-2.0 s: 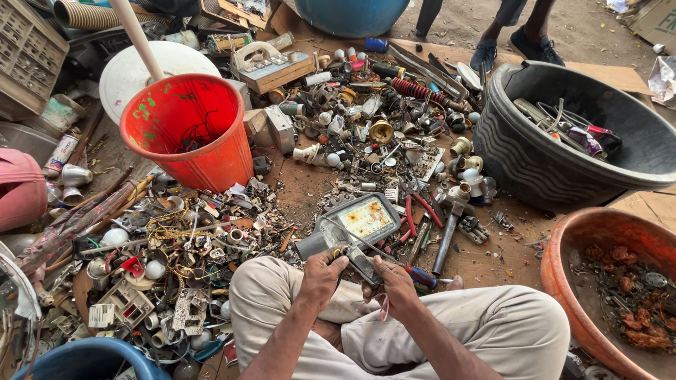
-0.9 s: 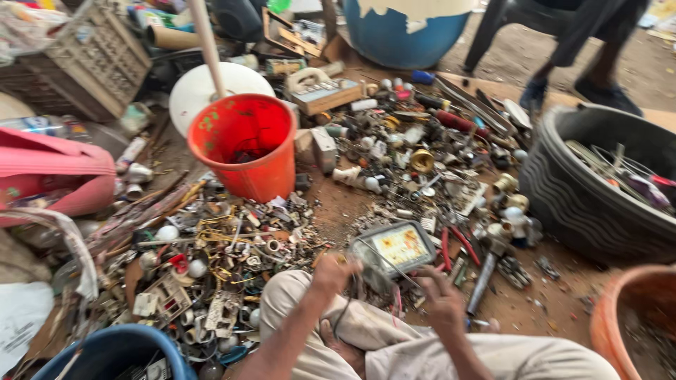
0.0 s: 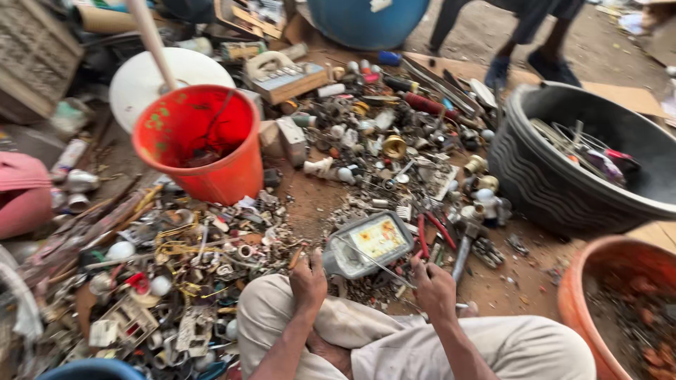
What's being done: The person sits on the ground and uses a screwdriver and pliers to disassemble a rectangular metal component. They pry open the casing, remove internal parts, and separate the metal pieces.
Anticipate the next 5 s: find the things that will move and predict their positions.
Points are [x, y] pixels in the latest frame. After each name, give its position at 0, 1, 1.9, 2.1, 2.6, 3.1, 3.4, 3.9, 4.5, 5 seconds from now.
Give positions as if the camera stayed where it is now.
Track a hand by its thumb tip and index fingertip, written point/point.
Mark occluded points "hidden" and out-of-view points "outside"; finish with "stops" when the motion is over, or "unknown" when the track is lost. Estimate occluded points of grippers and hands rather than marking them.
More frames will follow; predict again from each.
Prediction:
long screwdriver with blue and red handle: [408, 283] [436, 257] [400, 204] [402, 202] [396, 194] [400, 190] [399, 183] [400, 190] [399, 190] [399, 183]
grey rectangular metal lamp housing: [365, 246] [368, 251] [379, 247] stops
left hand: [318, 252]/[313, 257] [385, 244]/[394, 241] [376, 233]/[383, 227] [374, 234]/[382, 226] [370, 232]/[379, 226] [387, 226]/[395, 216] [394, 212]/[394, 209] [394, 212]/[396, 207] [395, 210]/[391, 207] [400, 211]/[386, 208]
right hand: [411, 266]/[413, 274] [446, 265]/[450, 249] [396, 193]/[408, 183] [398, 188]/[411, 182] [393, 163]/[406, 170] [395, 182]/[393, 173] [395, 158]/[416, 159] [423, 185]/[396, 183] [409, 181]/[390, 161] [396, 183]/[391, 157]

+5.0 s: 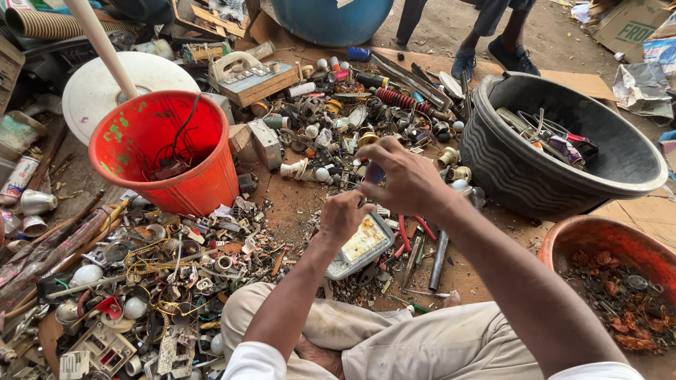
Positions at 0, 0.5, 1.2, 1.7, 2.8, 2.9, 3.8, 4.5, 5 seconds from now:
long screwdriver with blue and red handle: [371, 185] [374, 190] [387, 202] [415, 200] [407, 230] [406, 231] [404, 233] [404, 232] [400, 228]
left hand: [374, 209]/[360, 207] [369, 208]/[361, 207] [340, 233]/[343, 234] [345, 231]/[342, 233] [378, 250]/[375, 241] [377, 250]/[375, 241] stops
right hand: [368, 185]/[362, 158] [373, 174]/[365, 154] [389, 198]/[388, 170] [422, 187]/[431, 162] [407, 223]/[427, 200] [407, 222]/[426, 200] [404, 225]/[426, 202] [403, 227]/[426, 206] [396, 217]/[427, 207]

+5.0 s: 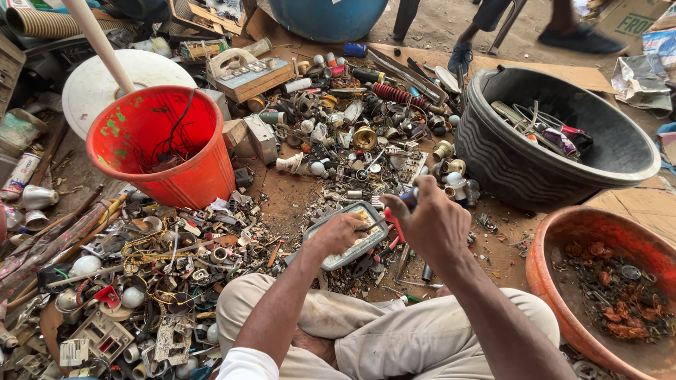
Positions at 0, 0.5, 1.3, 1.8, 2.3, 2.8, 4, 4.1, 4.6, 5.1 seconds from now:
long screwdriver with blue and red handle: [390, 213] [389, 213] [385, 201] [384, 196] [386, 203] [387, 203] [423, 197] [424, 195] [411, 190] [410, 188]
left hand: [368, 240]/[368, 235] [373, 236]/[375, 232] [381, 220]/[379, 214] [384, 221]/[375, 208] [378, 219]/[377, 211] [383, 223]/[375, 210] [358, 236]/[354, 236] [364, 234]/[357, 235] [383, 220]/[383, 218] [382, 220]/[382, 216]
right hand: [385, 203]/[417, 193] [399, 217]/[395, 211] [391, 203]/[384, 179] [379, 200]/[381, 174] [388, 190]/[381, 167] [387, 194]/[383, 160] [440, 191]/[444, 160] [440, 191]/[445, 161] [418, 186]/[428, 155] [412, 179]/[432, 156]

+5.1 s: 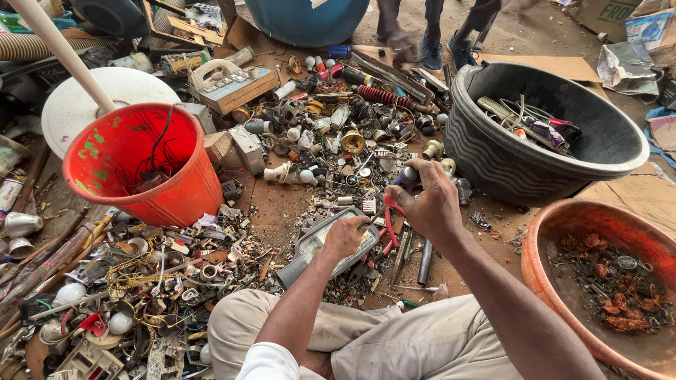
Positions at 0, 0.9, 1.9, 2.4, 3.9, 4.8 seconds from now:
long screwdriver with blue and red handle: [389, 198] [411, 198] [367, 193] [373, 189] [363, 182] [359, 180]
left hand: [368, 228]/[367, 224] [350, 239]/[351, 226] [367, 218]/[366, 217] [365, 212]/[368, 208] [350, 208]/[352, 199] [337, 211]/[338, 208]
right hand: [390, 190]/[408, 165] [417, 190]/[430, 170] [361, 181]/[366, 162] [386, 185]/[365, 179] [362, 169]/[366, 149] [359, 163]/[370, 143]

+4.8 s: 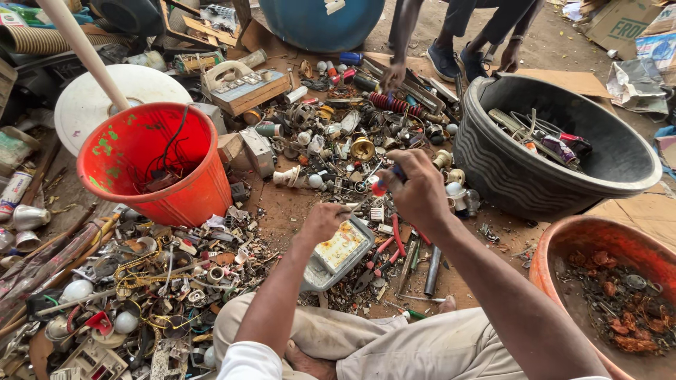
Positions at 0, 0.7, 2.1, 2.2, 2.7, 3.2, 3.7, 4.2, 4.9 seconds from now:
long screwdriver with blue and red handle: [377, 189] [377, 189] [358, 172] [361, 171] [361, 178] [358, 179] [359, 181] [358, 185] [375, 214]
left hand: [347, 219]/[348, 216] [355, 220]/[356, 214] [348, 214]/[349, 210] [350, 209]/[352, 207] [361, 199]/[357, 195] [364, 194]/[365, 187] [365, 194]/[363, 185] [366, 199]/[361, 194] [324, 234]/[327, 229]
right hand: [378, 172]/[390, 153] [374, 171]/[384, 151] [344, 146]/[367, 139] [348, 145]/[366, 142] [357, 156]/[370, 144] [369, 174]/[350, 167] [364, 170]/[346, 156] [354, 179]/[349, 158] [403, 201]/[405, 181]

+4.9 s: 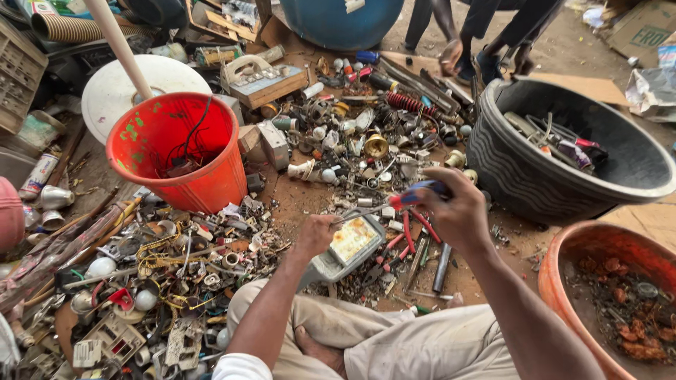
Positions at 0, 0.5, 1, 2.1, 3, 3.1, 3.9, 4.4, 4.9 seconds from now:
long screwdriver with blue and red handle: [393, 203] [433, 250] [405, 273] [409, 320] [382, 304] [389, 303] [394, 312] [359, 318] [359, 318]
rust-stained white rectangular plate: [353, 240] [353, 240] [353, 240] [353, 240] [351, 231] [352, 231] [344, 231] [377, 305] [571, 142]
left hand: [340, 225]/[342, 220] [337, 254]/[338, 240] [340, 275]/[331, 240] [326, 276]/[324, 277] [334, 280]/[332, 281] [334, 285]/[332, 283] [327, 235]/[326, 229] [364, 310]/[364, 300] [327, 260]/[324, 260]
right hand: [420, 191]/[423, 173] [474, 260]/[474, 259] [423, 307]/[431, 297] [429, 359]/[436, 336] [395, 342]/[402, 324] [400, 343]/[405, 326] [406, 351]/[411, 336] [396, 307]/[400, 300] [430, 275]/[423, 272]

